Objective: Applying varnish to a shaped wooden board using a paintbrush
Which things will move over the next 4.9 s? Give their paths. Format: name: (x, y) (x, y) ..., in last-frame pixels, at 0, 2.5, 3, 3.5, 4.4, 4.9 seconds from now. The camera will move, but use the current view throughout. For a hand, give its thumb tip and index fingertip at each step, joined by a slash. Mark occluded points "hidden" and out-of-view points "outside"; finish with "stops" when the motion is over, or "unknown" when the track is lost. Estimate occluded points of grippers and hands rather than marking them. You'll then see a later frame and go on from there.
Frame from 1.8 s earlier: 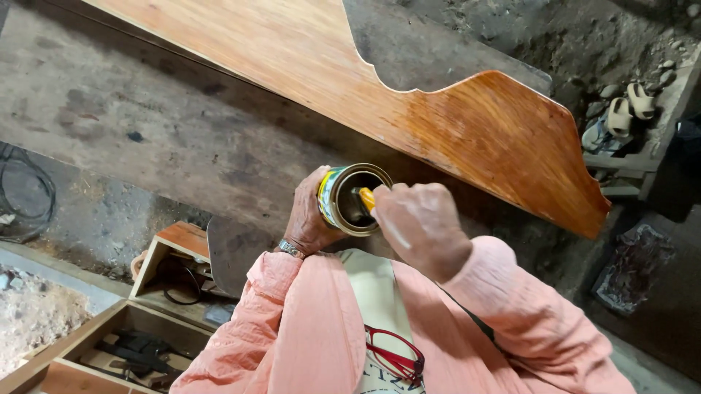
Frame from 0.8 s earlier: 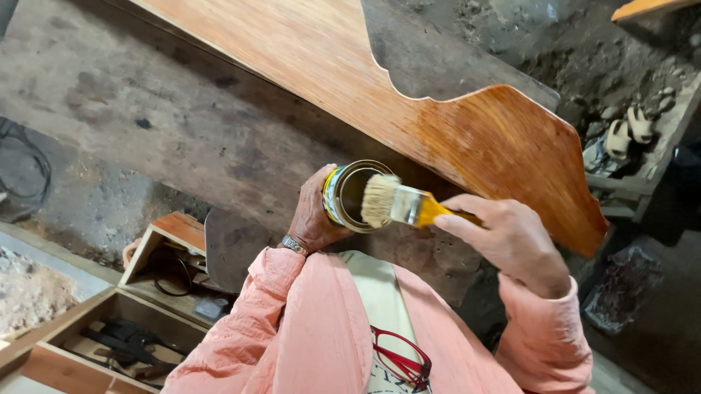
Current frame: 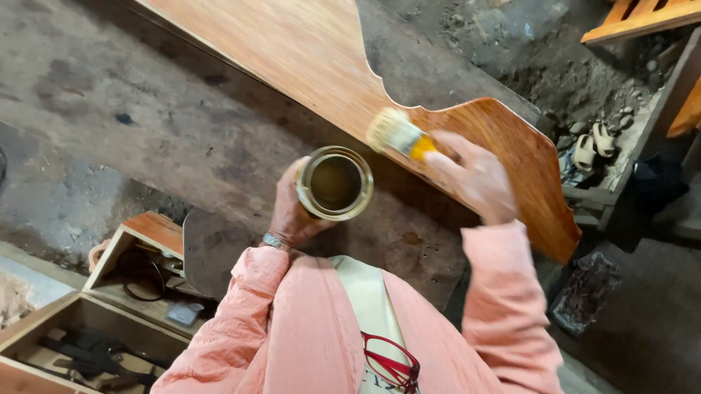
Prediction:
green and yellow varnish can: (334, 184) (191, 111) (182, 119) (185, 132) (224, 101) (261, 105)
yellow-handled paintbrush: (412, 142) (388, 120) (553, 234) (363, 91) (250, 49) (261, 62)
left hand: (351, 213)/(315, 156) (237, 144)/(157, 126) (232, 140)/(196, 120) (206, 136)/(194, 114) (239, 134)/(186, 66) (273, 128)/(232, 70)
right hand: (424, 156)/(430, 134) (403, 136)/(407, 117) (564, 245)/(571, 248) (381, 101)/(382, 100) (281, 63)/(287, 47) (283, 118)/(272, 115)

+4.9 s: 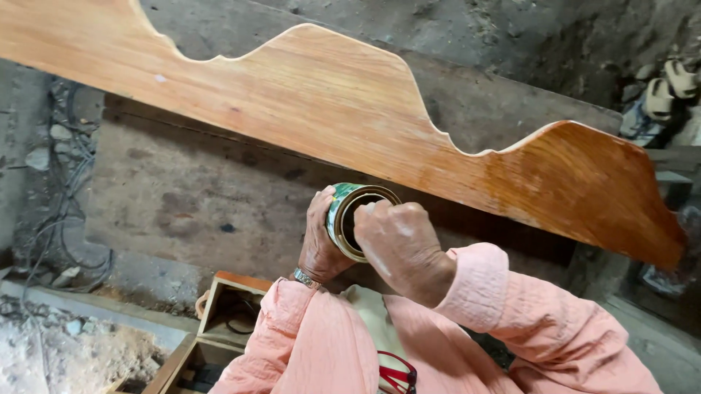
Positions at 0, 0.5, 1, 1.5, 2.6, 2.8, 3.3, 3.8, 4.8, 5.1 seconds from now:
green and yellow varnish can: (359, 220) (359, 206) (367, 219) (370, 224) (374, 227) (372, 229) (372, 232) (373, 231) (250, 213) (234, 207)
yellow-handled paintbrush: (365, 203) (364, 194) (381, 225) (391, 237) (393, 257) (389, 259) (389, 257) (393, 253) (396, 159) (468, 197)
left hand: (372, 235)/(330, 198) (375, 228)/(332, 182) (384, 249)/(336, 202) (392, 253)/(339, 205) (401, 254)/(352, 205) (403, 254)/(351, 206) (395, 259)/(349, 210) (394, 258)/(349, 212) (290, 234)/(229, 214) (279, 223)/(217, 209)
right hand: (383, 230)/(374, 232) (377, 216)/(379, 214) (401, 236)/(410, 231) (412, 252)/(413, 243) (414, 273)/(415, 261) (413, 277)/(414, 263) (409, 277)/(411, 264) (410, 275)/(413, 261) (420, 178)/(421, 161) (485, 210)/(484, 199)

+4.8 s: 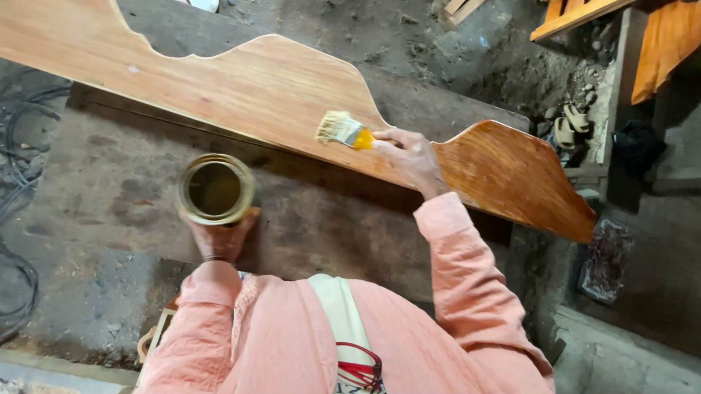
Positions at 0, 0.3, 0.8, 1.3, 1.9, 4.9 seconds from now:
green and yellow varnish can: (217, 190) (200, 186) (197, 184) (193, 185) (193, 184) (185, 184)
yellow-handled paintbrush: (355, 135) (418, 173) (470, 168) (461, 198) (507, 189) (442, 161)
left hand: (257, 213)/(195, 192) (246, 204)/(183, 187) (244, 206)/(190, 184) (243, 206)/(190, 185) (238, 200)/(194, 183) (228, 193)/(192, 177)
right hand: (376, 149)/(376, 137) (433, 181)/(432, 175) (480, 179)/(478, 174) (465, 206)/(466, 201) (515, 197)/(509, 187) (487, 143)/(482, 146)

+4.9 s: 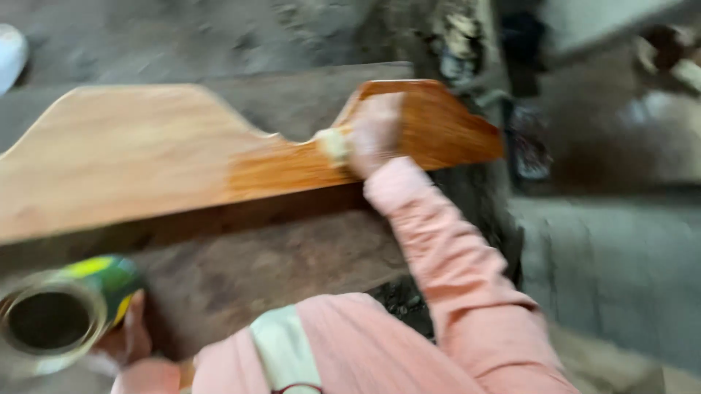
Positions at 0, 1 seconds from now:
yellow-handled paintbrush: (343, 146) (379, 128)
left hand: (127, 290)/(73, 295) (141, 284)/(84, 291)
right hand: (377, 110)/(373, 114) (382, 133)/(398, 136)

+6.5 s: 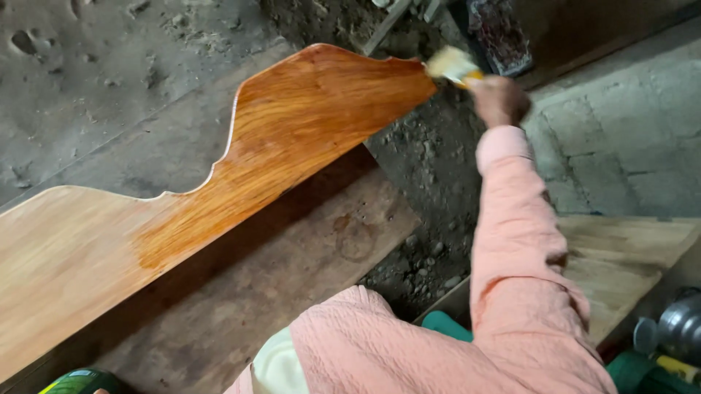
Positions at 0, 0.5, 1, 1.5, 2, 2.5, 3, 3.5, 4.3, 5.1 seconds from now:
yellow-handled paintbrush: (464, 73) (223, 209) (355, 132) (248, 228) (195, 245) (307, 197) (257, 207) (229, 270) (137, 290) (139, 280)
right hand: (469, 82)/(474, 88) (232, 211)/(247, 206) (358, 134)/(378, 142) (252, 238)/(277, 226) (205, 252)/(227, 239) (303, 202)/(330, 205) (250, 218)/(280, 220) (239, 287)/(239, 292) (150, 300)/(173, 290) (144, 292)/(180, 291)

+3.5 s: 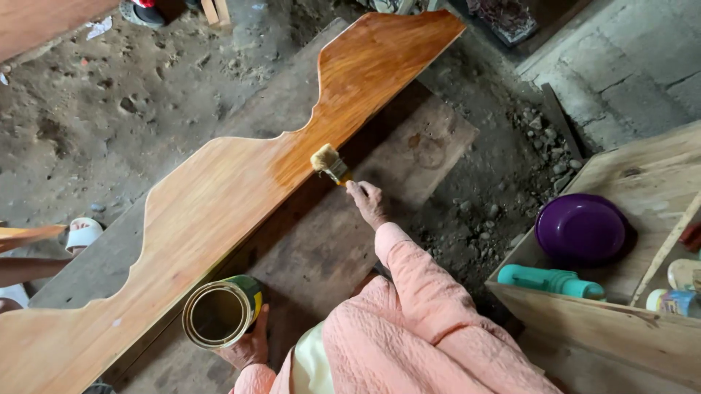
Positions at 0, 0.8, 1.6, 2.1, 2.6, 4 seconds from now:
green and yellow varnish can: (221, 312) (224, 310) (235, 304) stops
yellow-handled paintbrush: (340, 173) (282, 187) (285, 175) (284, 165) (348, 122) (306, 144)
left hand: (266, 308)/(225, 302) (268, 308)/(235, 298) (266, 312)/(215, 309) (269, 312)/(213, 310) (269, 312)/(224, 312) (271, 306)/(233, 304)
right hand: (350, 182)/(348, 194) (294, 190)/(305, 188) (292, 179)/(313, 182) (294, 169)/(303, 165) (351, 123)/(371, 126) (321, 153)/(329, 156)

